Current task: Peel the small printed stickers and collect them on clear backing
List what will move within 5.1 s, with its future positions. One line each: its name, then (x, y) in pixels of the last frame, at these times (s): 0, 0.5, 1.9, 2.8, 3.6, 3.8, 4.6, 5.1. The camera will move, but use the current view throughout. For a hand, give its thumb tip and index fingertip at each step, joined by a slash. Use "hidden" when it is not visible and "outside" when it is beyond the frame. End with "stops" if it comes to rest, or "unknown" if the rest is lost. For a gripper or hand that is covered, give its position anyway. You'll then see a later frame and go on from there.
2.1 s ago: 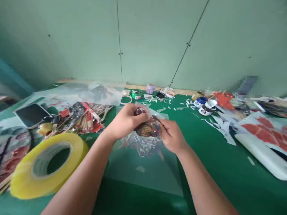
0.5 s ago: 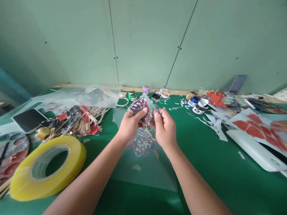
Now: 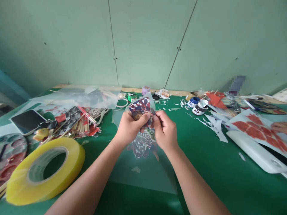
printed character sticker: (141, 110) (140, 110) (142, 112) (143, 116) (148, 120) (148, 120) (151, 122) (151, 123)
left hand: (149, 113)/(145, 124) (149, 113)/(142, 126) (151, 114)/(144, 126) (144, 110)/(138, 107) (150, 112)/(146, 118) (149, 111)/(145, 119) stops
right hand: (154, 117)/(152, 121) (153, 118)/(151, 123) (153, 119)/(150, 123) (153, 119)/(150, 122) (154, 123)/(148, 121) (154, 123)/(148, 122) stops

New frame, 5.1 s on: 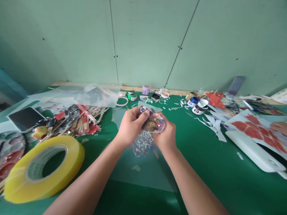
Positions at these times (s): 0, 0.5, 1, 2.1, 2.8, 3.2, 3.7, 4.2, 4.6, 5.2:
printed character sticker: (152, 121) (152, 122) (152, 122) (151, 123) (150, 123) (152, 126) (153, 126) (154, 126) (153, 128) (152, 129)
right hand: (153, 121)/(151, 120) (152, 121)/(149, 121) (152, 122)/(148, 122) (150, 125)/(153, 127) (147, 125)/(148, 125) (148, 125)/(147, 124) stops

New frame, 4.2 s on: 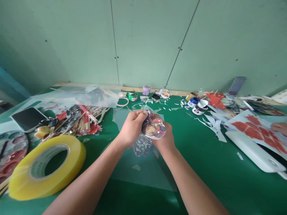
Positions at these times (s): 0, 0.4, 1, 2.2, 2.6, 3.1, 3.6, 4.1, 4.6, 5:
printed character sticker: (153, 126) (153, 129) (152, 129) (157, 145) (137, 116) (144, 124) (149, 108) (138, 115) (135, 112) (134, 112)
slim pink craft knife: hidden hidden hidden (153, 115) (173, 108) (164, 109) (174, 110) (165, 114) (155, 114) (153, 118)
left hand: (150, 112)/(146, 121) (153, 114)/(149, 123) (152, 114)/(148, 122) (163, 125)/(154, 134) (141, 106)/(135, 113) (147, 111)/(140, 117) (147, 109)/(143, 112) (151, 116)/(144, 129) (148, 109)/(145, 125) (147, 113)/(144, 127)
right hand: (148, 124)/(147, 123) (147, 124)/(147, 123) (147, 123)/(147, 122) (151, 118)/(151, 123) (167, 107)/(162, 110) (153, 112)/(156, 118) (163, 107)/(167, 116) (154, 116)/(160, 123) (153, 118)/(150, 121) (152, 119)/(150, 122)

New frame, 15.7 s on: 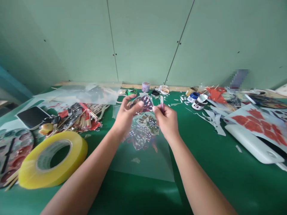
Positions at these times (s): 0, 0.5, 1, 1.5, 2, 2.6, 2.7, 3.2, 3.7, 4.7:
printed character sticker: (141, 105) (143, 116) (138, 111) (141, 111) stops
slim pink craft knife: (162, 105) (163, 105) (155, 105) (154, 108) (154, 109) (153, 111) stops
left hand: (143, 102)/(138, 97) (149, 110)/(146, 111) (144, 105)/(143, 107) (147, 107)/(146, 109) (149, 109)/(147, 112) (145, 108)/(144, 115) stops
right hand: (153, 107)/(155, 114) (154, 107)/(156, 114) (157, 109)/(153, 112) (153, 110)/(151, 114) (151, 112)/(150, 117) (150, 113)/(151, 120) (150, 114)/(151, 121) (150, 114)/(149, 117) stops

